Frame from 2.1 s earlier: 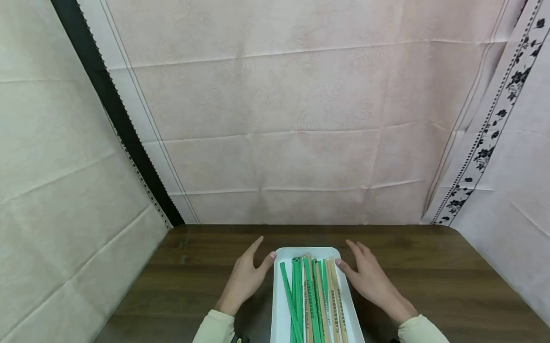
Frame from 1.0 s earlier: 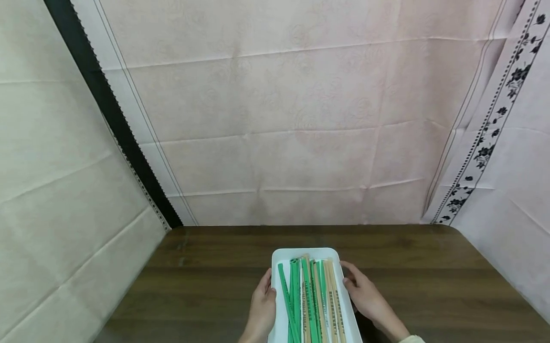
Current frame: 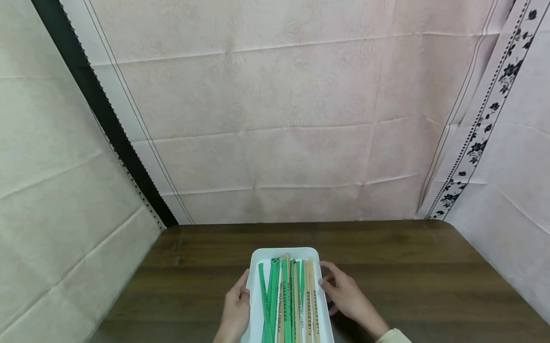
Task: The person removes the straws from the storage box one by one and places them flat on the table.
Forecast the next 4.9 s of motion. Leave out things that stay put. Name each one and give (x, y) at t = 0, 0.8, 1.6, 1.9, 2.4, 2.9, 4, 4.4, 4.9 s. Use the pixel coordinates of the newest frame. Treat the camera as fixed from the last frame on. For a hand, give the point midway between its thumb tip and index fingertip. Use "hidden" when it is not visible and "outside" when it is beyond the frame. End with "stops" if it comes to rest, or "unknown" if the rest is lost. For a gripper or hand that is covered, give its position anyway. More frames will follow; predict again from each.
white plastic storage tray: (287, 301) (268, 303) stops
green wrapped straw: (287, 301) (287, 301) (287, 301) (270, 309) (272, 306) (277, 299) (324, 296) (323, 298) (323, 302)
left hand: (246, 277) (230, 279) stops
right hand: (317, 272) (278, 285) (267, 287) (268, 288) (267, 289) (272, 281) (319, 273) (319, 280) (316, 271)

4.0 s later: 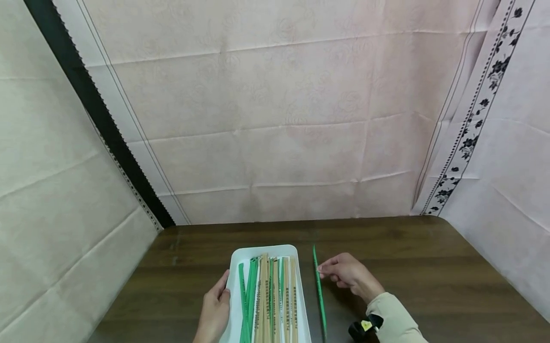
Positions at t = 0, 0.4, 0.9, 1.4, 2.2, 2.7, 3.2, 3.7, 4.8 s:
brown paper-wrapped straw: hidden hidden hidden hidden (276, 301) (276, 301) (277, 301) (277, 301) (318, 289)
right hand: (316, 270) (316, 277) (312, 268) (282, 254) (273, 268) (274, 268) (274, 267) (273, 269) (314, 254)

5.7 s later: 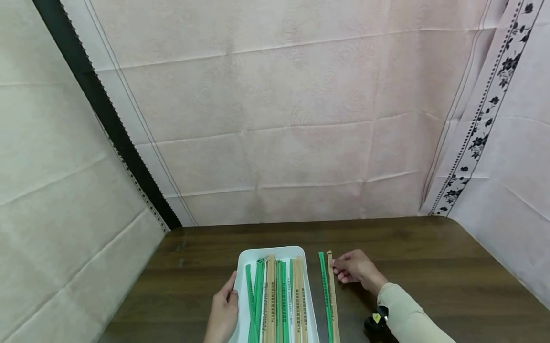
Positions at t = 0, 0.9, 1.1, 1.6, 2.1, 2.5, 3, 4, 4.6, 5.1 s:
brown paper-wrapped straw: (272, 301) (272, 301) (272, 301) (272, 301) (272, 303) (273, 298) (300, 287) (341, 295) stops
right hand: (332, 265) (307, 252) (292, 258) (271, 276) (268, 280) (273, 273) (297, 254) (338, 272) (331, 259) (288, 256)

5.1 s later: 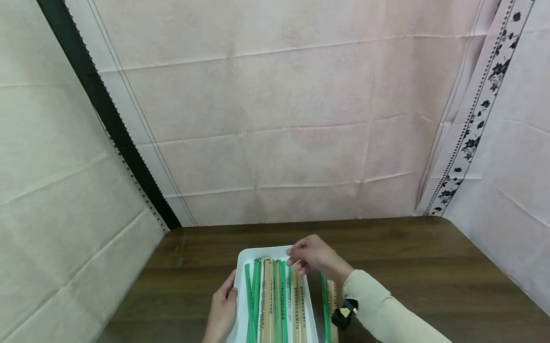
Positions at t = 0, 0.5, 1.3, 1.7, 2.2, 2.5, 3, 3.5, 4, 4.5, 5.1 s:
brown paper-wrapped straw: (268, 303) (268, 303) (267, 301) (271, 295) (300, 286) (323, 286) (343, 287) (347, 293) stops
right hand: (286, 254) (267, 275) (262, 277) (269, 267) (298, 251) (321, 253) (340, 259) (345, 264) (323, 253) (283, 266) (276, 277)

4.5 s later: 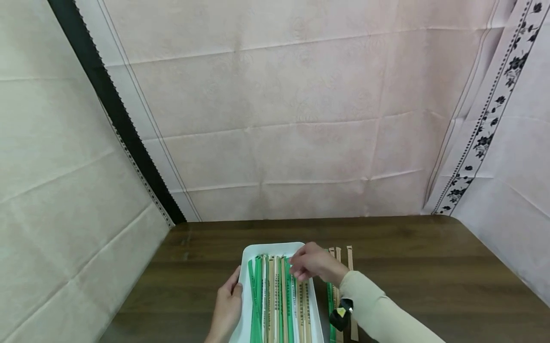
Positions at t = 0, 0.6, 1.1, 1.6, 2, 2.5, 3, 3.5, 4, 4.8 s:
brown paper-wrapped straw: (284, 300) (283, 301) (284, 298) (313, 283) (353, 286) (366, 295) (362, 298) stops
right hand: (288, 263) (281, 274) (282, 274) (311, 250) (346, 256) (361, 266) (355, 261) (304, 254) (268, 259) (261, 274)

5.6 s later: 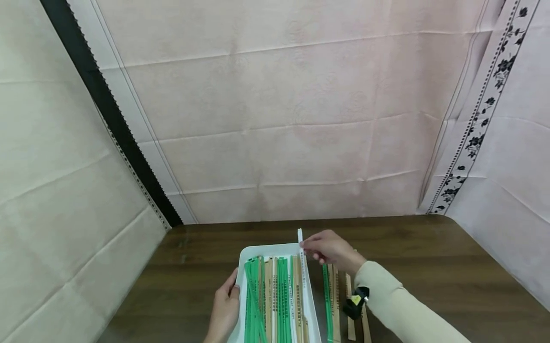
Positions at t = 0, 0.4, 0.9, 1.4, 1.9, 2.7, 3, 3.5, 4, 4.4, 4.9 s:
white paper-wrapped straw: (304, 276) (343, 274) (371, 291) (370, 293) (353, 292) stops
green wrapped straw: hidden hidden hidden hidden (287, 301) (287, 301) (287, 301) (287, 301) (287, 302) (288, 301) (295, 290)
right hand: (300, 246) (338, 247) (364, 263) (363, 266) (356, 267) (334, 250) (303, 251) (280, 266) (285, 267) (285, 271) (297, 253)

